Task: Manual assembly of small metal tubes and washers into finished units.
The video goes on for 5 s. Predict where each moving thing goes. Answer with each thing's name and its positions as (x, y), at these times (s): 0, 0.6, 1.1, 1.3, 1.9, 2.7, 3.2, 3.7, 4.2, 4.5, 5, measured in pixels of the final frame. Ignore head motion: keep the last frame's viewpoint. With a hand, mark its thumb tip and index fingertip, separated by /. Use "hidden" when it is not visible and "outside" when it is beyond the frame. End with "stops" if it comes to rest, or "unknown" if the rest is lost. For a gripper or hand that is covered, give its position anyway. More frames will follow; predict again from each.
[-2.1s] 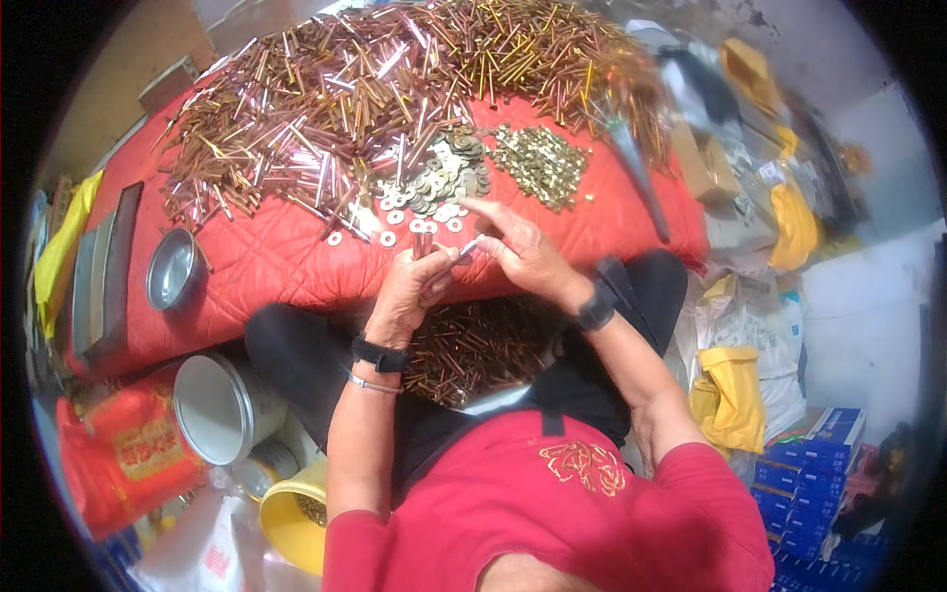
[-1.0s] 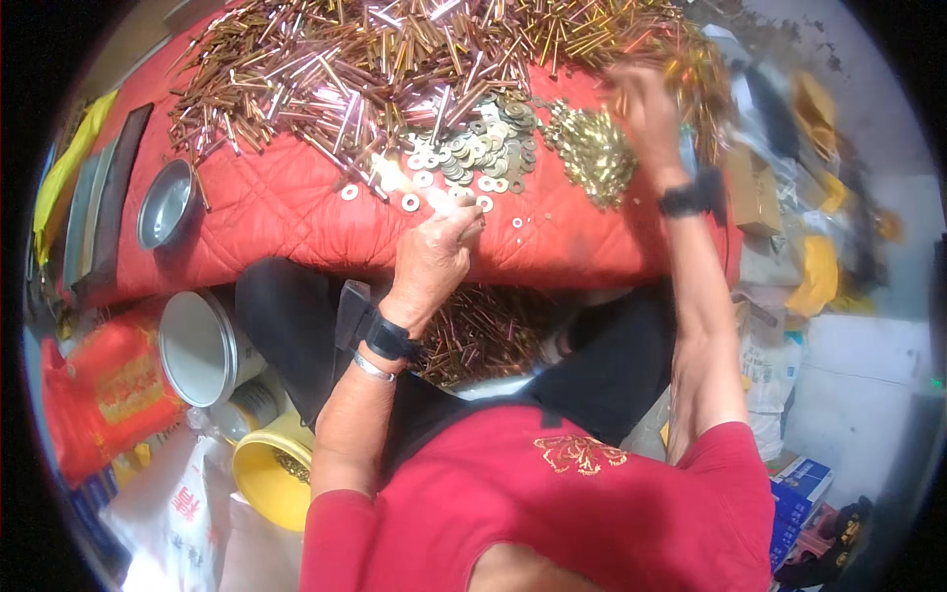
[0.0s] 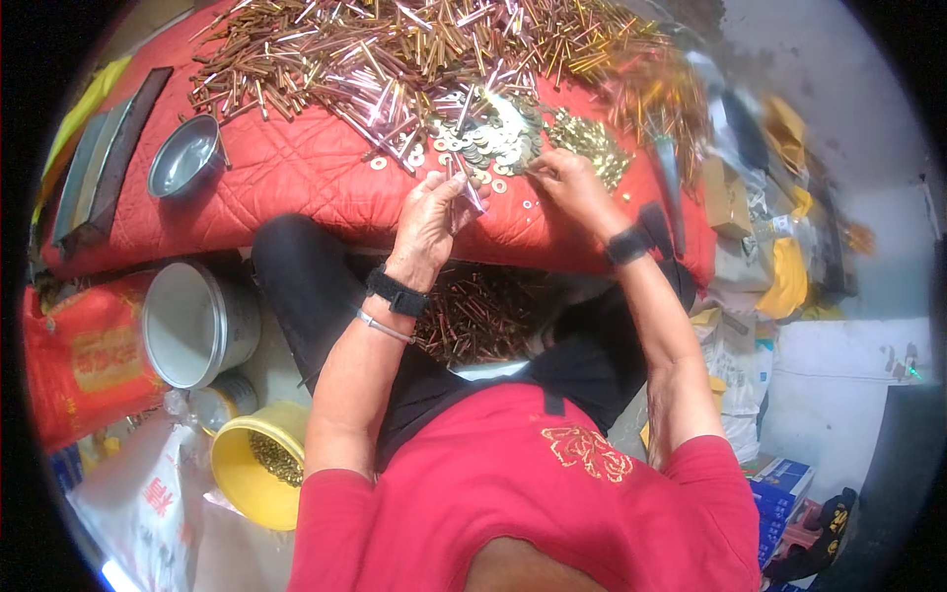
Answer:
copper-pink metal tube: (469, 188) (472, 187) (492, 184) (503, 195) (516, 240) (468, 175) (501, 192) (508, 202) (514, 203) (513, 209) (512, 211)
copper-pink metal tube: (451, 200) (443, 196) hidden hidden hidden (452, 212) (463, 190) (465, 192) (472, 191) stops
thin brass rod: (530, 170) (531, 192) (538, 187) (529, 184) (536, 242) hidden hidden hidden hidden hidden hidden
left hand: (461, 177)/(464, 173) (461, 177)/(460, 167) (480, 187)/(487, 192) (490, 192)/(499, 200) (502, 225)/(501, 230) (458, 178)/(475, 183) (494, 191)/(495, 193) (496, 201)/(505, 206) (506, 201)/(506, 210) stops
right hand: (539, 177)/(537, 171) (541, 195)/(534, 195) (542, 194)/(536, 185) (542, 188)/(531, 179) (548, 239)/(533, 230) (553, 145)/(550, 138) (530, 178)/(521, 169) (534, 193)/(531, 187) (540, 183)/(531, 183) (536, 180)/(532, 153) (532, 187)/(530, 158)

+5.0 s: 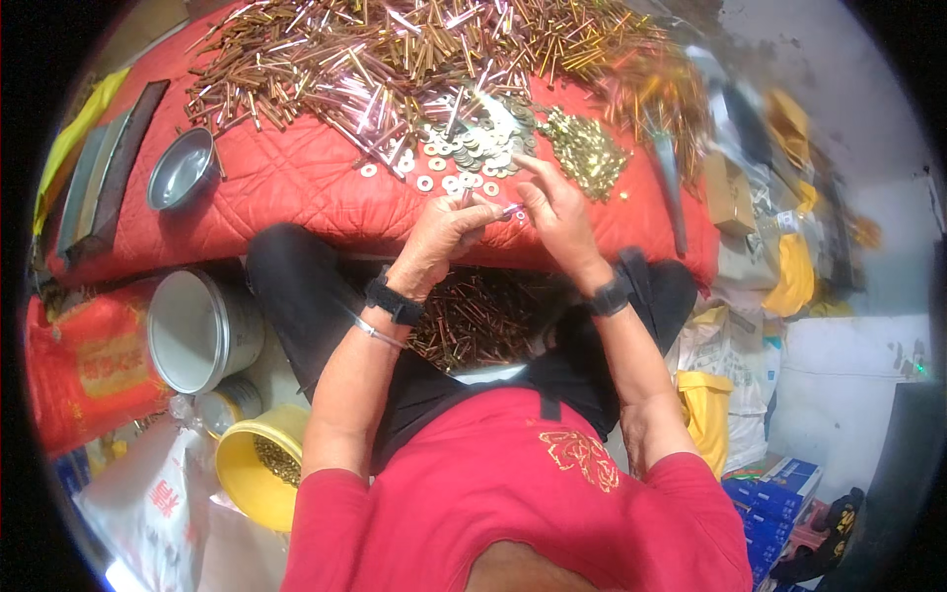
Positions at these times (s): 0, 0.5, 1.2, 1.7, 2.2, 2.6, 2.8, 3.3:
copper-pink metal tube: (465, 200) (463, 201) (460, 199) (453, 183) (435, 170) (449, 188) (450, 186) (443, 181)
left hand: (498, 208)/(496, 218) (494, 210)/(491, 218) (486, 208)/(490, 215) (474, 193)/(474, 186) (440, 177)/(440, 170) (439, 168)/(440, 170) stops
right hand: (523, 188)/(521, 158) (519, 193)/(518, 164) (517, 192)/(509, 170) (597, 112)/(597, 109) (593, 94)/(594, 86) (508, 200)/(510, 191) (512, 195)/(515, 192) (498, 195)/(509, 192)

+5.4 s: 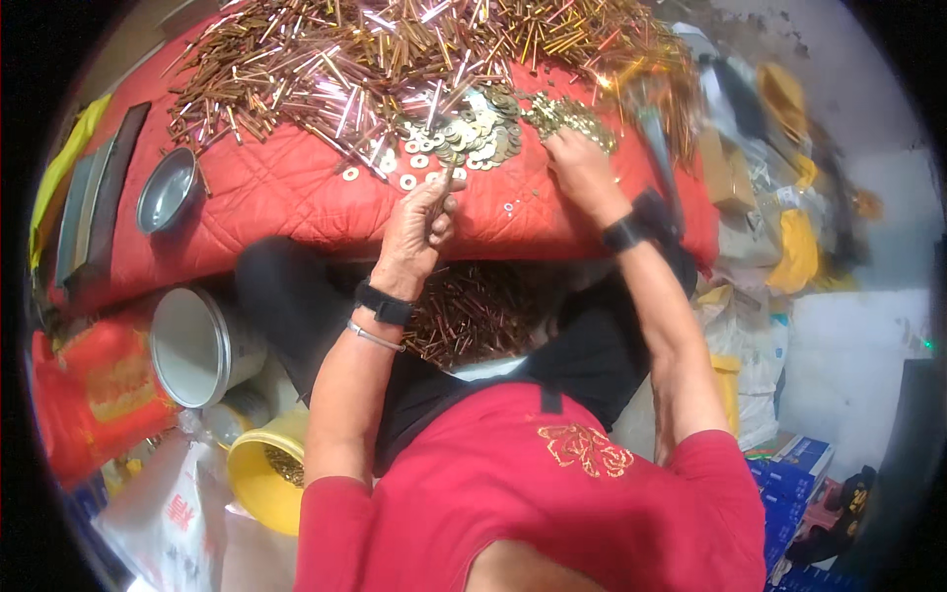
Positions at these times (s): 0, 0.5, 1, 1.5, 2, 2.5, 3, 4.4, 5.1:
copper-pink metal tube: (442, 195) (479, 193) (485, 204) (491, 211) (499, 203) (497, 201) (503, 207) (499, 209) (497, 223)
left hand: (440, 177)/(457, 182) (474, 192)/(479, 196) (477, 202)/(484, 212) (484, 205)/(492, 218) (494, 205)/(492, 210) (494, 209)/(488, 206) (495, 210)/(492, 210) (488, 212)/(487, 217) (495, 227)/(488, 222)
right hand: (553, 154)/(553, 152) (508, 179)/(505, 168) (510, 195)/(506, 188) (521, 194)/(515, 188) (512, 188)/(516, 191) (514, 189)/(518, 194) (515, 181)/(509, 149) (514, 186)/(501, 164) (508, 208)/(491, 213)

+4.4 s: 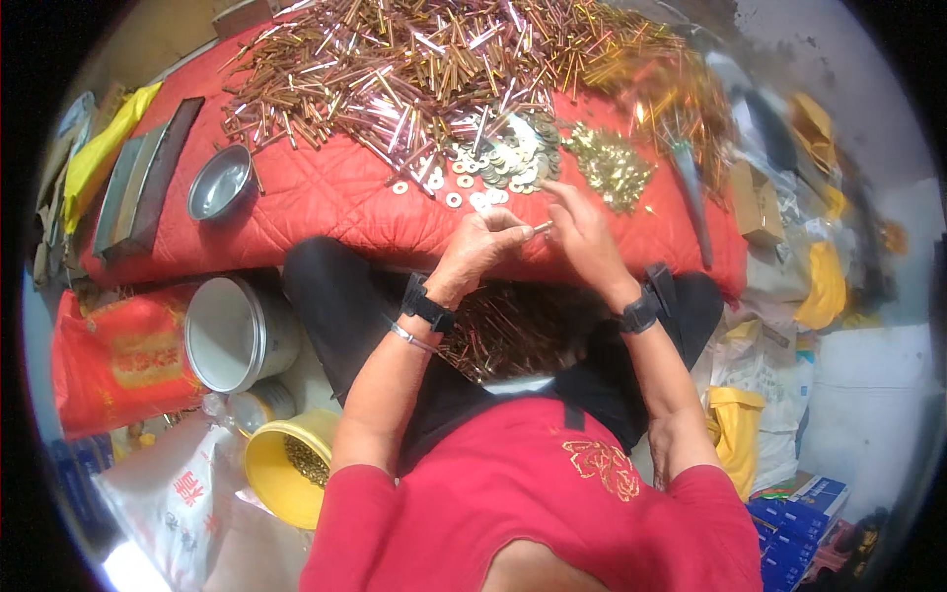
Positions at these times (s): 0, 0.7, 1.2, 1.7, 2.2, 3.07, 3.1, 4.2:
bunch of copper-pink metal tubes: hidden hidden hidden hidden (416, 57) (413, 129) (417, 134) (472, 160)
thin brass rod: hidden hidden hidden hidden (567, 166) (569, 194) (569, 196) (550, 159)
left hand: (528, 232)/(527, 237) (534, 246)/(528, 242) (457, 65)/(411, 75) (449, 74)/(416, 72) (428, 71)/(419, 73) (422, 109)/(425, 108) (424, 114)/(427, 112) (496, 169)/(504, 176)
right hand: (553, 209)/(542, 188) (547, 230)/(531, 233) (612, 146)/(610, 144) (604, 104)/(599, 97) (575, 174)/(575, 167) (571, 198)/(575, 198) (571, 198)/(575, 199) (564, 167)/(555, 156)

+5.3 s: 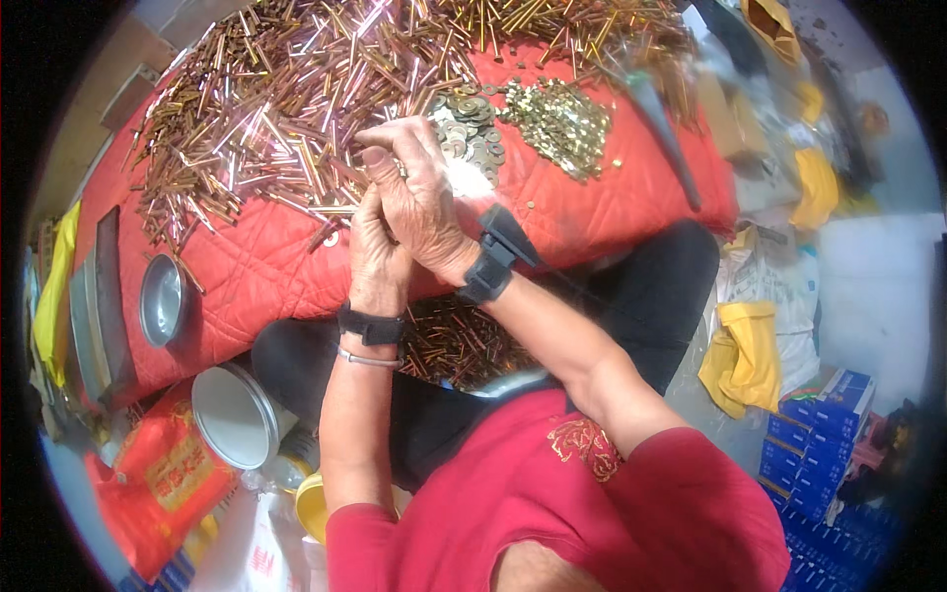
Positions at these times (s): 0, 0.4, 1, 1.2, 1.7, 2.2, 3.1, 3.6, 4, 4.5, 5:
bunch of copper-pink metal tubes: (399, 201) (402, 206) (406, 196) (408, 191) (414, 191) (414, 194) (413, 193) (416, 191) (414, 193) (415, 193) (421, 195)
copper-pink metal tube: (411, 166) (404, 160) (437, 187) (444, 199) (459, 207) (467, 207) (464, 211) (463, 212) stops
left hand: (382, 162)/(395, 155) (385, 172)/(397, 174) (421, 178)/(435, 183) (438, 183)/(453, 191) (455, 198)/(458, 208) (461, 205)/(458, 209) (450, 203)/(464, 213) (458, 205)/(465, 215) stops
right hand: (367, 154)/(370, 142) (548, 156)/(551, 145) (491, 135)/(474, 132) (479, 148)/(471, 142) (494, 165)/(487, 164) (498, 163)/(504, 185) (497, 161)/(503, 174) (499, 163)/(502, 175) (494, 167)/(505, 183) (495, 171)/(497, 187) (492, 173)/(486, 175)

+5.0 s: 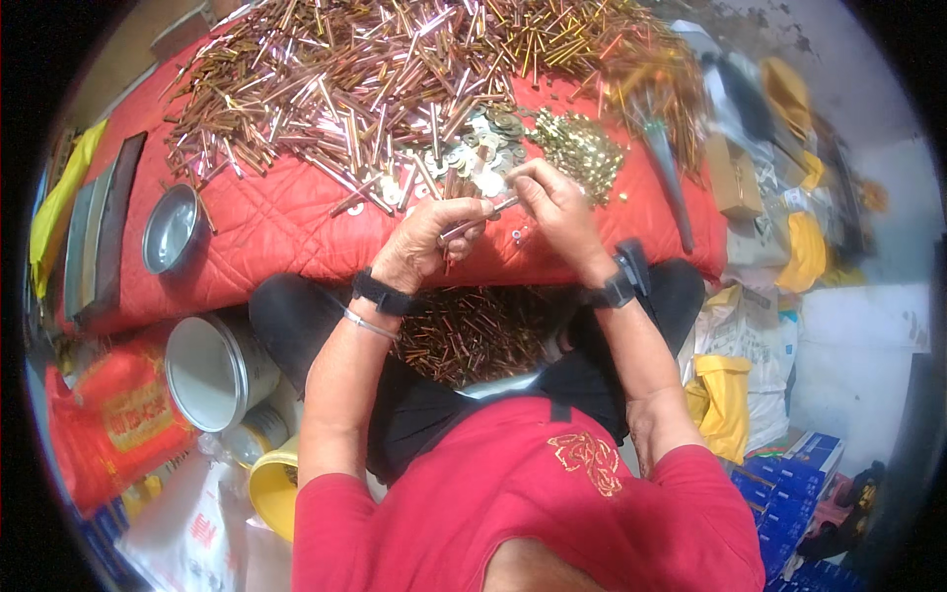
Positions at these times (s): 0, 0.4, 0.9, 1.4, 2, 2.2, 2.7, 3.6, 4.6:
bunch of copper-pink metal tubes: (451, 186) (453, 191) (459, 206) (442, 208) (439, 197) (438, 199) (428, 198) (418, 192) (435, 182)
copper-pink metal tube: (482, 216) (478, 220) (474, 252) hidden hidden hidden hidden hidden hidden
thin brass rod: hidden hidden hidden hidden hidden (546, 179) (531, 191) (528, 201) (527, 185)
left hand: (482, 203)/(485, 214) (477, 204)/(479, 218) (495, 222)/(488, 222) (445, 176)/(466, 174) (438, 168)/(449, 161) (436, 163)/(446, 157) (433, 162)/(436, 170) (439, 163)/(448, 166) (466, 190)/(479, 202)
right hand: (518, 180)/(511, 183) (517, 179)/(515, 142) (506, 196)/(486, 185) (607, 119)/(600, 112) (560, 161)/(560, 154) (556, 183)/(553, 177) (536, 191)/(539, 187) (535, 203)/(535, 205) (539, 189)/(528, 176)

